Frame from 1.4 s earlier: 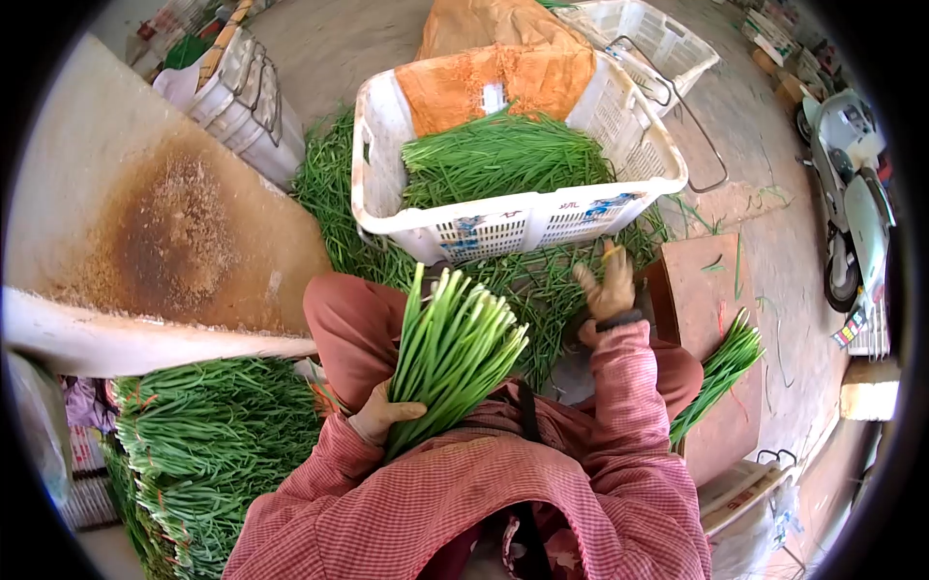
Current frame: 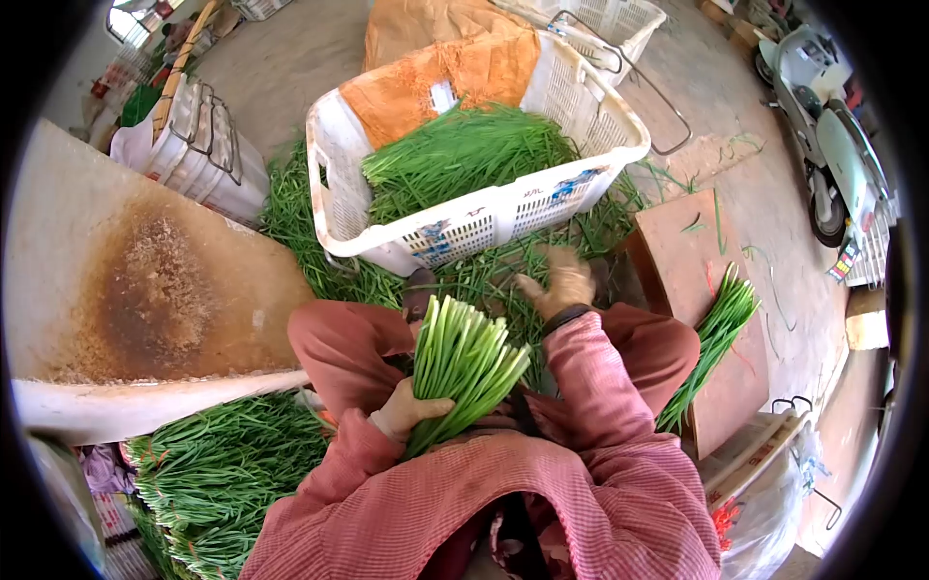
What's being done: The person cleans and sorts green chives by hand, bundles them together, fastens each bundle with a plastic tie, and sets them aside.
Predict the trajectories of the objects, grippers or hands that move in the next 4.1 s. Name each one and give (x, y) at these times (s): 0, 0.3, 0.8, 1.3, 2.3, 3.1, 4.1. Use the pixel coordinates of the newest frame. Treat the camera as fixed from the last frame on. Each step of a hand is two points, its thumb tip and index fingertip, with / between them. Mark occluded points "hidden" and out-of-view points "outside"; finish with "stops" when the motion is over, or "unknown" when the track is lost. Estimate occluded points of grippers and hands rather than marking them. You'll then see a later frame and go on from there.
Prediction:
bunch of green chives: (462, 370) (469, 378) (444, 395) (345, 294) (338, 327) (336, 337) (228, 281)
left hand: (452, 406)/(458, 377) (459, 413)/(461, 378) (463, 371)/(478, 344) (253, 160)/(262, 122) (469, 413)/(470, 409) (467, 429)/(480, 421) (190, 330)/(203, 279)
right hand: (514, 299)/(524, 268) (500, 345)/(484, 304) (448, 342)/(441, 296) (431, 395)/(412, 362) (452, 338)/(440, 309) (399, 358)/(391, 345) (223, 328)/(177, 257)

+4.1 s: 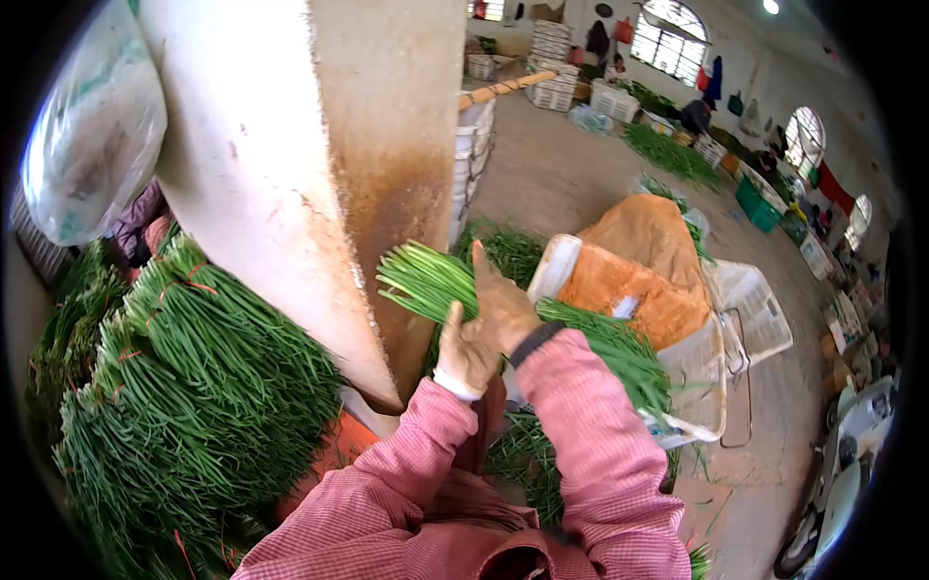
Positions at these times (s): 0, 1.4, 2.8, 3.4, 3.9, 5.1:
bunch of green chives: (508, 312) (614, 436) outside outside stops
left hand: (470, 310)/(498, 292) (645, 399)/(637, 391) (487, 297)/(491, 280) (520, 309)/(512, 288) (523, 316)/(526, 302) (632, 364)/(633, 352)
right hand: (476, 330)/(493, 256) (596, 449)/(589, 442) outside (716, 561)/(735, 563) (643, 342)/(648, 334) (697, 410)/(703, 405)

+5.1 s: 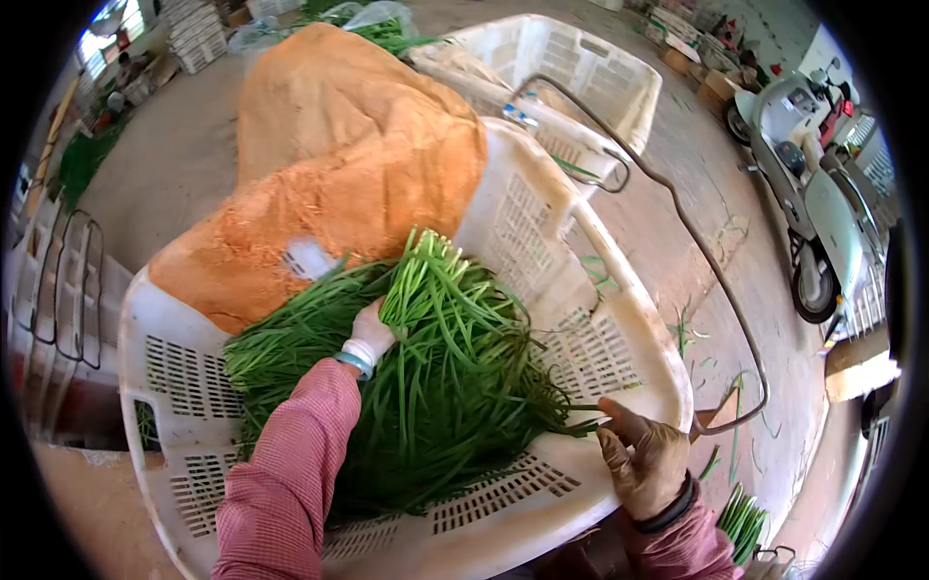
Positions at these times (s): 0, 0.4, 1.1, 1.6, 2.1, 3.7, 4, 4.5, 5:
bunch of green chives: (443, 326) (398, 348) (341, 377) hidden hidden hidden hidden hidden hidden
left hand: (410, 327)/(398, 301) (382, 349)/(375, 322) (370, 400)/(350, 326) unknown
right hand: (601, 439)/(612, 398) (378, 322)/(403, 276) (299, 349)/(310, 295) unknown

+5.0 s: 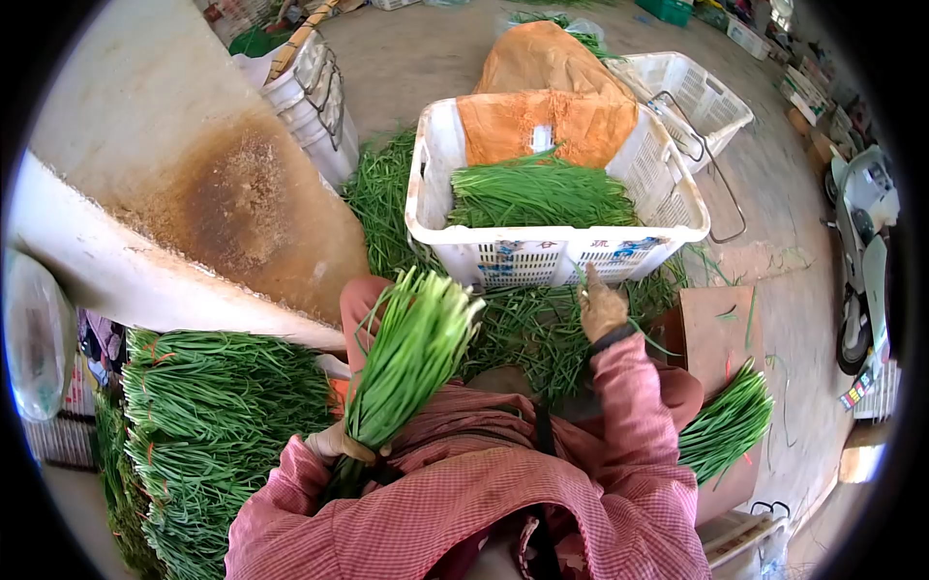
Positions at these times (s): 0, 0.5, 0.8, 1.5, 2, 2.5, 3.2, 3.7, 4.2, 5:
bunch of green chives: (402, 370) (388, 361) (399, 315) (466, 382) (482, 372) (479, 368) (471, 372) (460, 376) (475, 372) (466, 373)
left hand: (378, 460)/(391, 434) (364, 456)/(386, 434) (381, 414)/(395, 380) (402, 410)/(423, 347) (455, 425)/(469, 390) (462, 417)/(461, 387) (458, 411)/(449, 377) (447, 409)/(447, 375) (459, 414)/(457, 385) (447, 399)/(454, 386)
right hand: (583, 285)/(589, 260) (586, 266)/(566, 272) (527, 274)/(490, 277) (517, 298)/(471, 320) (534, 395)/(519, 381) (516, 367)/(515, 353) (591, 323)/(573, 324) (496, 332)/(483, 327) (572, 302)/(582, 280) (588, 282)/(569, 297)

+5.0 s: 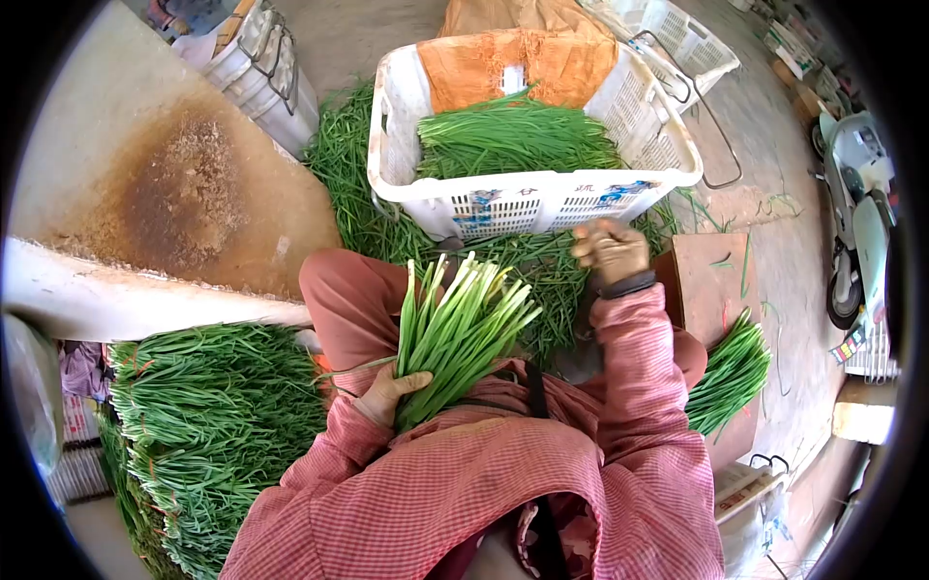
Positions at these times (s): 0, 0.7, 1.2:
bunch of green chives: (450, 345) (461, 346) (469, 357)
left hand: (432, 377)/(438, 359) (408, 368)/(436, 347) (438, 389)/(458, 362)
right hand: (579, 234)/(559, 252) (577, 240)/(559, 218) (523, 346)/(506, 298)

